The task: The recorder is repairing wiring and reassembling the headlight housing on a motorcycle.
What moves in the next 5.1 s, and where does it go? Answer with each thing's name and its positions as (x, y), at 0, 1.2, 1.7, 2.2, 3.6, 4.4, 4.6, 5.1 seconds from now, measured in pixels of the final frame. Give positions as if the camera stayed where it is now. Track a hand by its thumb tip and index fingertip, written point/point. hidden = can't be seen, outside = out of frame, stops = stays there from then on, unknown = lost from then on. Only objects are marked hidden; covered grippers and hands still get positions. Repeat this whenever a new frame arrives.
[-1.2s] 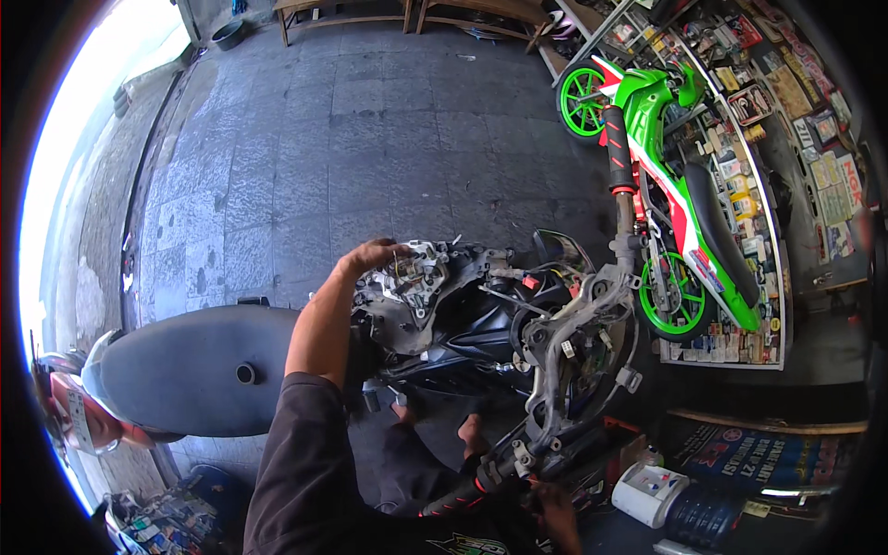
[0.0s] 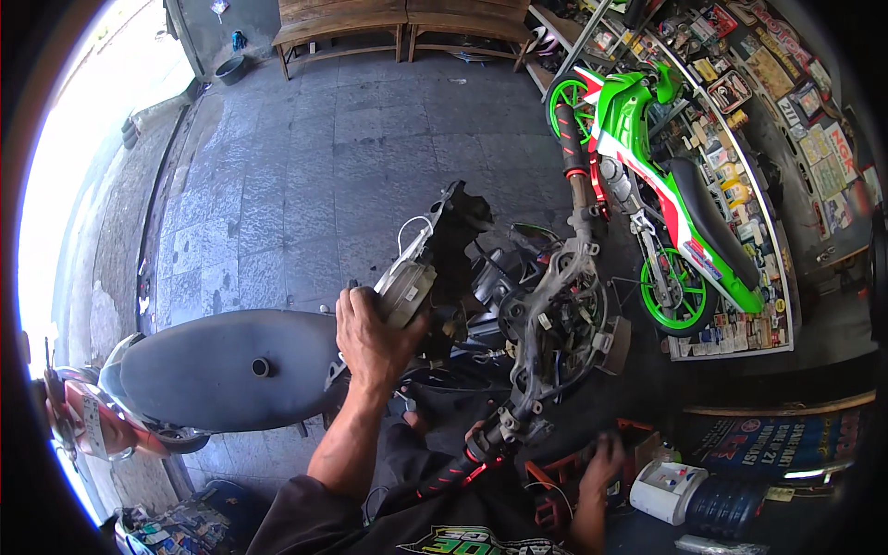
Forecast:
silver and black speedometer housing: (420, 282) (429, 296) (436, 324) (461, 336) (466, 326) (420, 319) (416, 318) (407, 314)
left hand: (420, 311)/(375, 301) (425, 331)/(400, 330) (424, 353)/(397, 335) (391, 296)/(449, 298) (423, 281)/(462, 286) (415, 289)/(451, 299) stops
right hand: (599, 436)/(594, 437) (404, 322)/(451, 282) (448, 310)/(474, 283) (484, 298)/(496, 276) (594, 397)/(585, 389) (500, 384)/(478, 382) (503, 387)/(482, 381) (485, 378)/(466, 381)

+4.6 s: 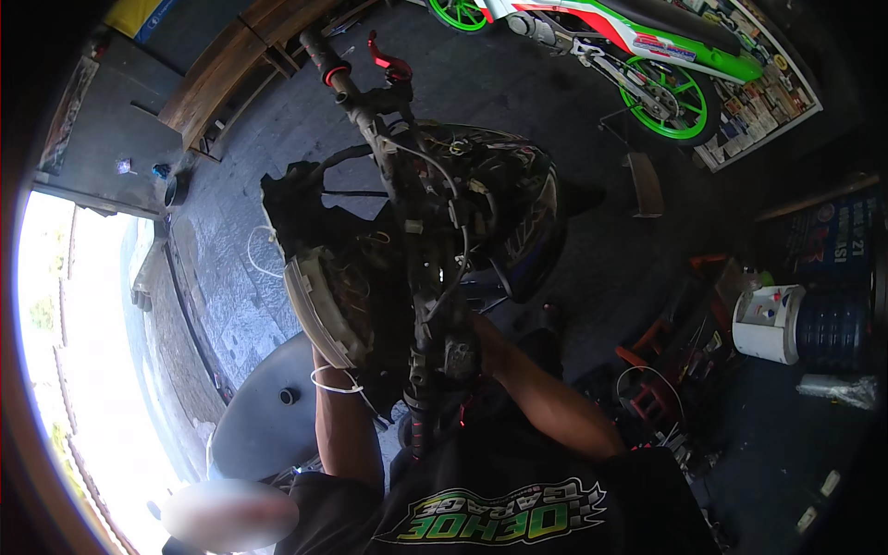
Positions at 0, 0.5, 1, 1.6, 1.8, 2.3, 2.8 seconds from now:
silver and black speedometer housing: (333, 294) (328, 295) (341, 296) (369, 270) (363, 272) (361, 270) (350, 276)
left hand: (318, 270)/(351, 258) (325, 270)/(356, 258) (313, 282)/(337, 264) (303, 252)/(345, 232) (299, 258)/(347, 236) (312, 258)/(354, 238) (309, 263)/(345, 236)
right hand: (447, 312)/(423, 317) (436, 309)/(420, 322) (474, 331)/(447, 333) (479, 303)/(466, 293) (488, 303)/(480, 292) (484, 296)/(473, 291) (477, 293)/(469, 288)

